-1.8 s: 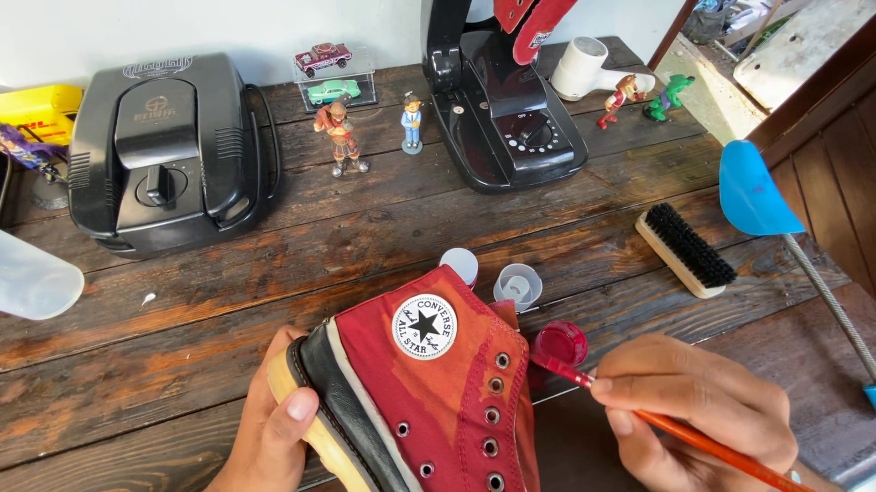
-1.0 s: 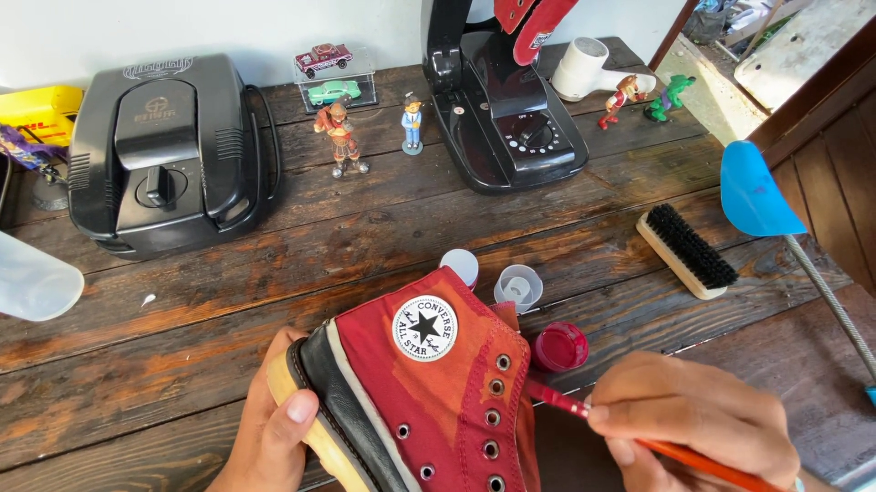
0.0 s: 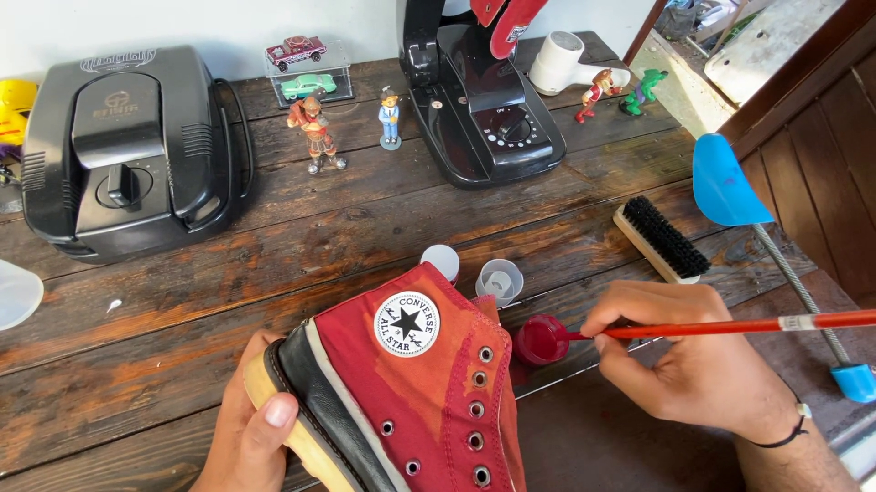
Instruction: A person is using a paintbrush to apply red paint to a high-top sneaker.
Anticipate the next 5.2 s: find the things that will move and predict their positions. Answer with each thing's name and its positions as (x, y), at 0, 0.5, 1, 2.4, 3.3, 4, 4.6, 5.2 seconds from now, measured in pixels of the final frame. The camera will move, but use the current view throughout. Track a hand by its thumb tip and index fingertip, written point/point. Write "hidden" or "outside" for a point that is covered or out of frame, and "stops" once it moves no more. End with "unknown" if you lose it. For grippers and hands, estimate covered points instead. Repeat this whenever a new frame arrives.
orange-handled paintbrush: (719, 328) (699, 382) (623, 435) (607, 458) (713, 351) (729, 305) (694, 345) (637, 392)
right hand: (606, 336)/(596, 346) (635, 374)/(621, 358) (580, 427)/(567, 417) (577, 462)/(572, 451) (627, 335)/(616, 335) (603, 326)/(594, 333) (611, 337)/(596, 320) (546, 356)/(530, 340)

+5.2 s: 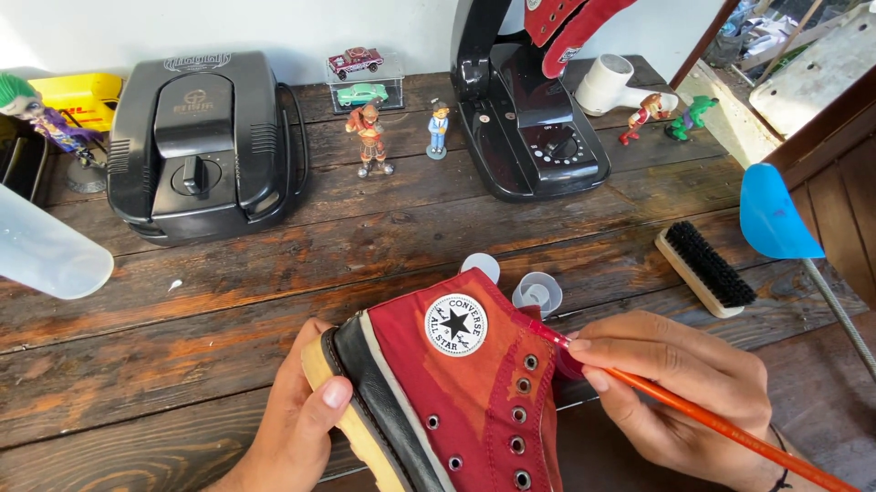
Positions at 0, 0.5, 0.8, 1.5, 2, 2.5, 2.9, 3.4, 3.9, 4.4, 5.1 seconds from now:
orange-handled paintbrush: (687, 407) (677, 400) (677, 402) (674, 405) (683, 415) (677, 407) (675, 406) (687, 417) (767, 344) (771, 346) (687, 424)
right hand: (593, 365)/(579, 348) (590, 357)/(579, 339) (584, 357)/(571, 343) (597, 372)/(586, 354) (605, 381)/(590, 364) (603, 371)/(591, 355) (605, 371)/(591, 355) (616, 383)/(602, 370) (619, 348)/(612, 355) (649, 352)/(638, 356) (626, 396)/(615, 380)

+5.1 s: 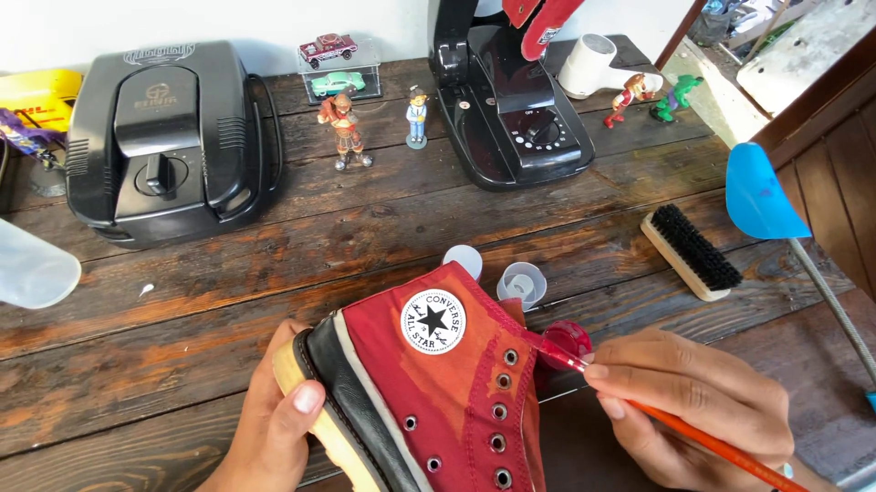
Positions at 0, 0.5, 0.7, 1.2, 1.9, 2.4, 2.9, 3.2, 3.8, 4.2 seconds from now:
orange-handled paintbrush: (667, 418) (664, 421) (669, 425) (668, 424) (669, 428) (742, 335) (745, 351) (679, 422) (640, 421) (640, 425)
right hand: (606, 391)/(594, 374) (606, 395)/(590, 380) (610, 396)/(595, 385) (604, 396)/(591, 379) (613, 408)/(600, 394) (601, 348)/(591, 356) (650, 341)/(636, 348) (597, 393)/(589, 374) (574, 396)/(559, 381) (565, 394)/(551, 374)

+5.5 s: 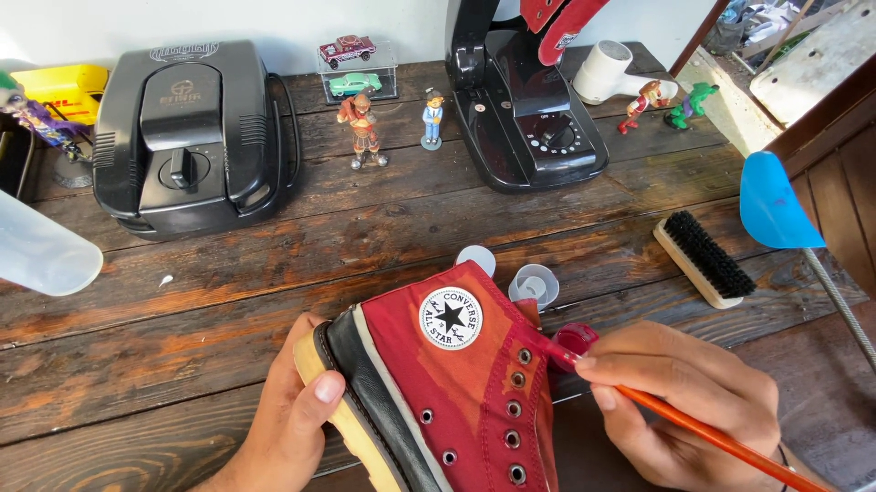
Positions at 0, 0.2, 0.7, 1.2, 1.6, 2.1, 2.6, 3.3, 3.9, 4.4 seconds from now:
orange-handled paintbrush: (682, 420) (690, 416) (678, 419) (677, 417) (676, 417) (667, 419) (768, 364) (774, 352) (662, 447) (658, 443)
right hand: (602, 384)/(585, 365) (608, 377)/(594, 362) (603, 388)/(588, 368) (604, 386)/(592, 366) (601, 390)/(588, 368) (597, 390)/(580, 370) (658, 340)/(644, 344) (654, 350)/(643, 361) (617, 430)/(600, 427) (609, 428)/(593, 419)

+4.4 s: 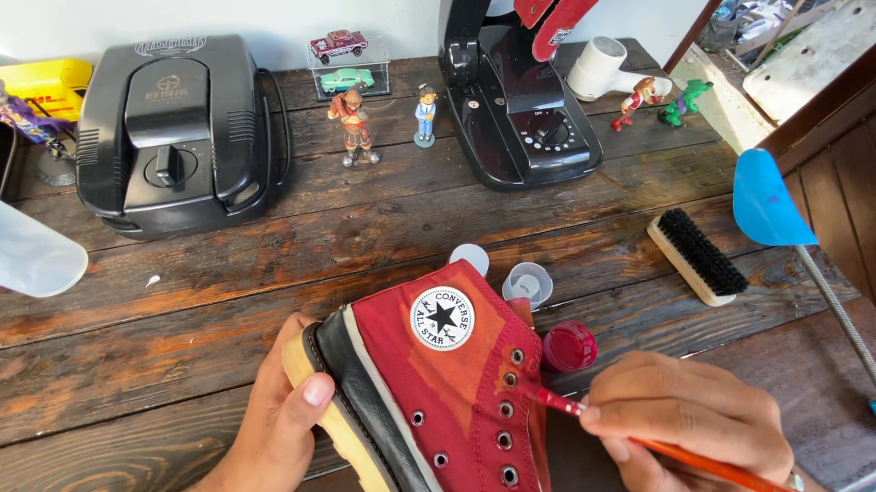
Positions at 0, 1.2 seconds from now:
orange-handled paintbrush: (654, 444) (681, 440)

